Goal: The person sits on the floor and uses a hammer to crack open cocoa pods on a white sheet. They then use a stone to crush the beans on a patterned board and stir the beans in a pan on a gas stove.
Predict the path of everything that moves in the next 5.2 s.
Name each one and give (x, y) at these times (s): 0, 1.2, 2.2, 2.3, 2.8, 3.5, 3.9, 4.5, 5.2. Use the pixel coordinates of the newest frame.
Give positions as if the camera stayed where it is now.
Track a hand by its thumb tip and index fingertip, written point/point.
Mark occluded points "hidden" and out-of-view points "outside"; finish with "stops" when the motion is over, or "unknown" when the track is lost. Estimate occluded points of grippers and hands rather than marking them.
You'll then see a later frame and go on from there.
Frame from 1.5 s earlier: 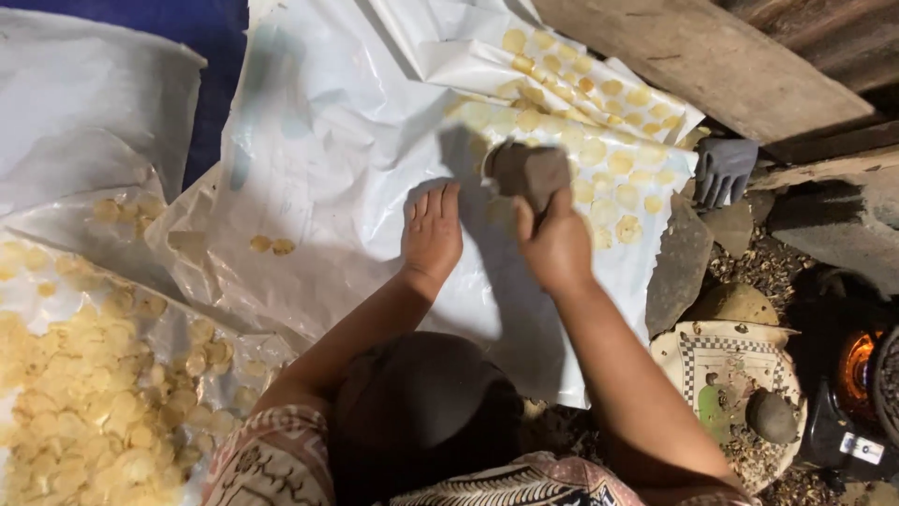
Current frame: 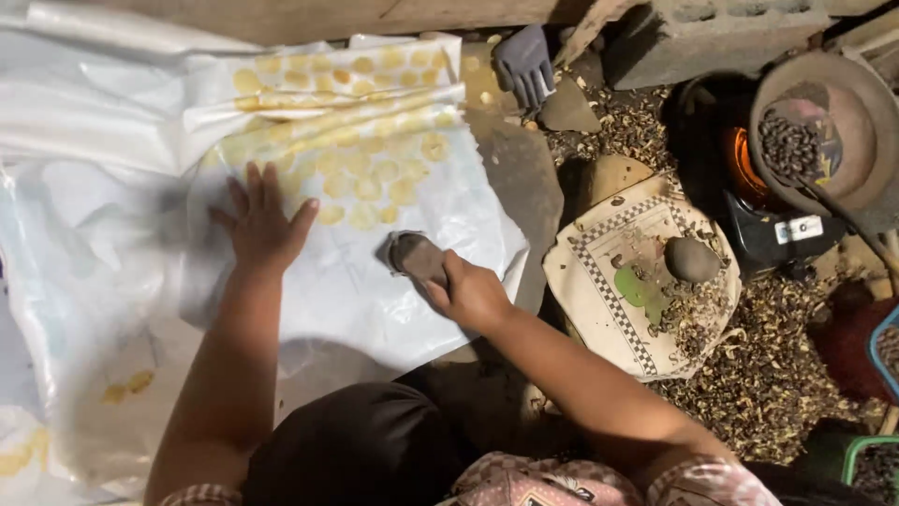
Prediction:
metal hammer with brown handle: (421, 261) (474, 246) stops
round grey stone: (691, 259) (691, 259) (691, 259) (691, 259) (678, 253) (662, 246) (633, 266) (617, 277) (616, 266)
wooden-handled spatula: (843, 218) (876, 203) (882, 228) stops
handful of dark roasted beans: hidden hidden (704, 157) (705, 158) (691, 217) (592, 271) (587, 276) (589, 269) (587, 258)
left hand: (310, 205)/(268, 167) (434, 382)/(448, 318) (386, 369)/(402, 355) (399, 370)/(419, 354) (640, 205)/(655, 223) (597, 279)/(602, 264) (593, 280)/(599, 263) (589, 273)/(593, 262) (588, 267)/(591, 256)
right hand: (427, 285)/(445, 265) (805, 232)/(796, 228) (695, 171)/(704, 158) (695, 176)/(702, 161) (693, 227)/(691, 215) (667, 247)/(666, 227) (631, 276)/(644, 251) (617, 284)/(629, 263) (617, 282)/(626, 260)

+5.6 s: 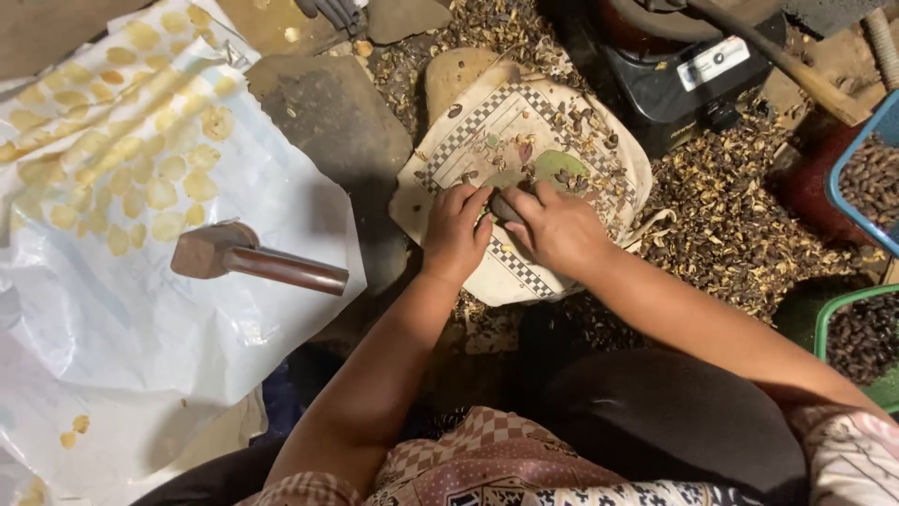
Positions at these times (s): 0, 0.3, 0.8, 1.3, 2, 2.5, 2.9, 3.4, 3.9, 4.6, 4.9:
round grey stone: (507, 205) (533, 190) (498, 202) (512, 189) (506, 180) (489, 186) (498, 184) (527, 151) (551, 146) stops
left hand: (493, 215)/(493, 191) (493, 213)/(490, 200) (486, 212)/(482, 195) (482, 207)/(477, 196) (480, 202)/(470, 188) (477, 219)/(453, 179) (483, 218)/(455, 177) (486, 220)/(459, 179) (486, 217)/(463, 178) (495, 207)/(501, 192) (486, 203)/(487, 205)
right hand: (514, 223)/(515, 190) (531, 203)/(543, 173) (504, 218)/(505, 184) (513, 205)/(524, 180) (510, 192)/(514, 163) (495, 205)/(496, 170) (504, 196)/(507, 167) (538, 182)/(520, 148) (572, 253)/(578, 237) (559, 230)/(553, 221) (527, 208)/(531, 201)

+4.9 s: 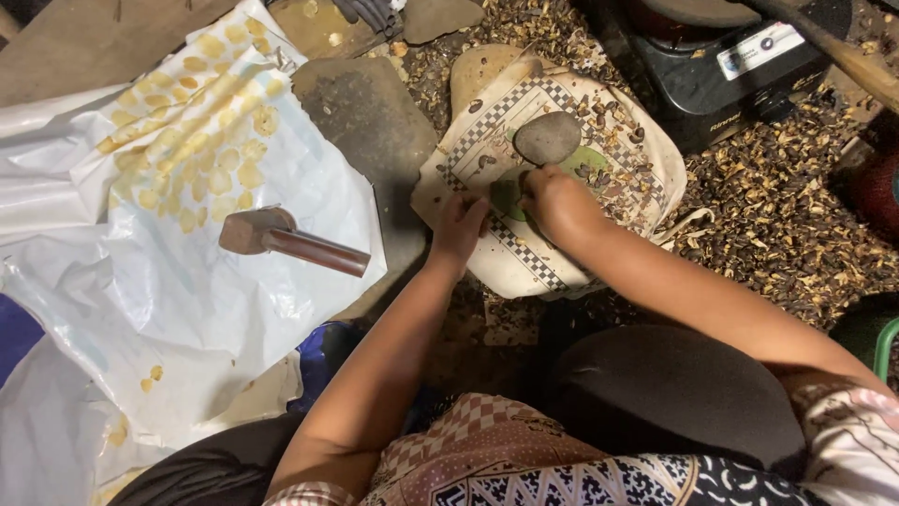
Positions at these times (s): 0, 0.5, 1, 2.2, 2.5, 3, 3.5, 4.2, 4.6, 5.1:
metal hammer with brown handle: (281, 239) (281, 239) (281, 239) (246, 196) (304, 231) (288, 226) (283, 248) (268, 226) (203, 227) (249, 243)
handful of pale shelled kernels: (506, 214) (489, 222) (375, 191) hidden hidden hidden hidden (250, 281) (247, 285) (243, 289)
left hand: (482, 199)/(484, 201) (475, 206)/(489, 206) (356, 177)/(381, 164) (280, 249)/(277, 245) (257, 272)/(243, 267) (251, 276)/(242, 274) (237, 283)/(235, 285) (229, 294)/(225, 292) (244, 277)/(234, 283) (229, 288)/(223, 290)
right hand: (524, 203)/(528, 196) (518, 239)/(514, 225) (551, 164)/(537, 143) (225, 253)/(241, 269) (289, 256)/(308, 233) (275, 262)/(297, 241) (272, 272)/(289, 250) (260, 265)/(279, 240) (191, 283)/(208, 262) (240, 276)/(261, 250)

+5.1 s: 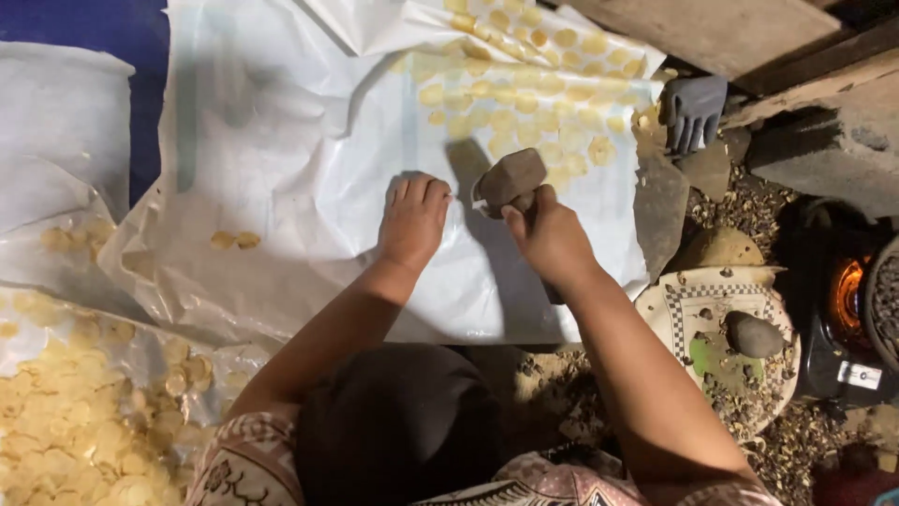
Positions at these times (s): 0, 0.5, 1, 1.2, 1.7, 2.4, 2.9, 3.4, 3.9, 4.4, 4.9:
metal hammer with brown handle: (514, 187) (506, 167) (558, 133) (494, 171) (495, 154) (444, 172) (441, 160) (433, 148) (425, 129) (432, 129) (555, 285)
left hand: (450, 195)/(445, 192) (441, 201)/(436, 187) (467, 191)/(453, 185) (447, 191)/(443, 183) (420, 198)/(424, 185) (405, 186)/(401, 155) (400, 193)/(402, 159) (394, 182)/(400, 173) (402, 163)/(398, 131) (381, 189)/(383, 146) (429, 195)/(403, 148)
right hand: (503, 213)/(532, 211) (502, 194)/(530, 191) (533, 178)/(559, 177) (498, 204)/(511, 193) (489, 186)/(520, 182) (454, 196)/(482, 192) (456, 182)/(486, 176) (446, 179)/(474, 170) (443, 152)/(476, 152) (439, 150)/(471, 144) (530, 299)/(553, 304)

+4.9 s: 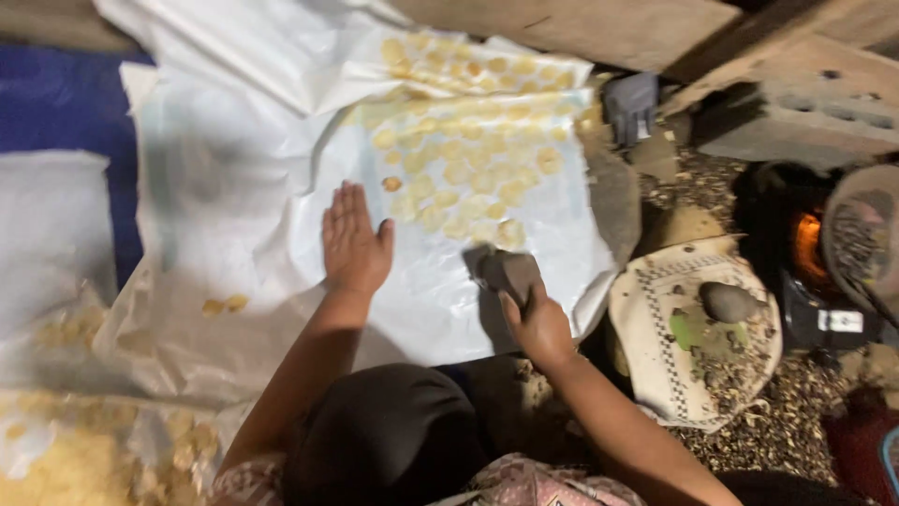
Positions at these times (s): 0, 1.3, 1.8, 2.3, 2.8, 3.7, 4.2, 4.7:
metal hammer with brown handle: (511, 277) (571, 235) stops
round grey stone: (728, 301) (728, 301) (728, 301) (728, 301) (728, 301) (728, 301) (719, 289) (733, 343)
handful of dark roasted beans: hidden hidden hidden (820, 252) (783, 296) (631, 311) (679, 324) (682, 327)
left hand: (391, 223)/(357, 186) (469, 380)/(496, 310) unknown
right hand: (504, 298)/(530, 299) (898, 373)/(892, 373) (864, 283)/(871, 294) (807, 250)/(813, 251) (792, 306)/(786, 291) (751, 351)/(750, 353) (695, 306)/(708, 280) (716, 353)/(732, 335)

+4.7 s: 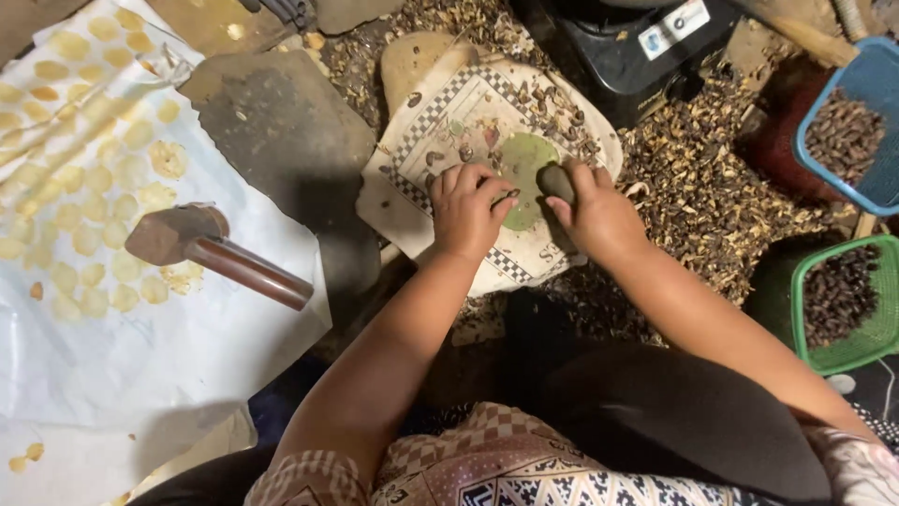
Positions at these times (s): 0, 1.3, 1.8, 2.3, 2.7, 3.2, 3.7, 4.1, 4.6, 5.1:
round grey stone: (556, 184) (528, 192) (503, 203) (512, 204) (508, 197) (506, 208) (510, 191) (513, 206) (507, 192) (520, 209)
handful of dark roasted beans: (506, 197) (476, 193) (477, 195) (484, 199) (477, 199) (476, 194) (471, 202) (481, 204) (466, 202) (483, 195)
left hand: (511, 206)/(506, 193) (482, 200)/(484, 183) (487, 208)/(481, 179) (488, 206)/(485, 194) (480, 208)/(476, 178) (482, 204)/(478, 192) (474, 209)/(474, 189) (489, 208)/(481, 196) (471, 207)/(470, 189) (489, 204)/(482, 192)
right hand: (553, 204)/(566, 166) (529, 202)/(532, 171) (510, 213)/(508, 175) (517, 218)/(516, 182) (506, 207)/(505, 165) (509, 220)/(507, 190) (510, 205)/(508, 169) (518, 219)/(520, 186) (509, 200)/(512, 166) (530, 219)/(533, 197)

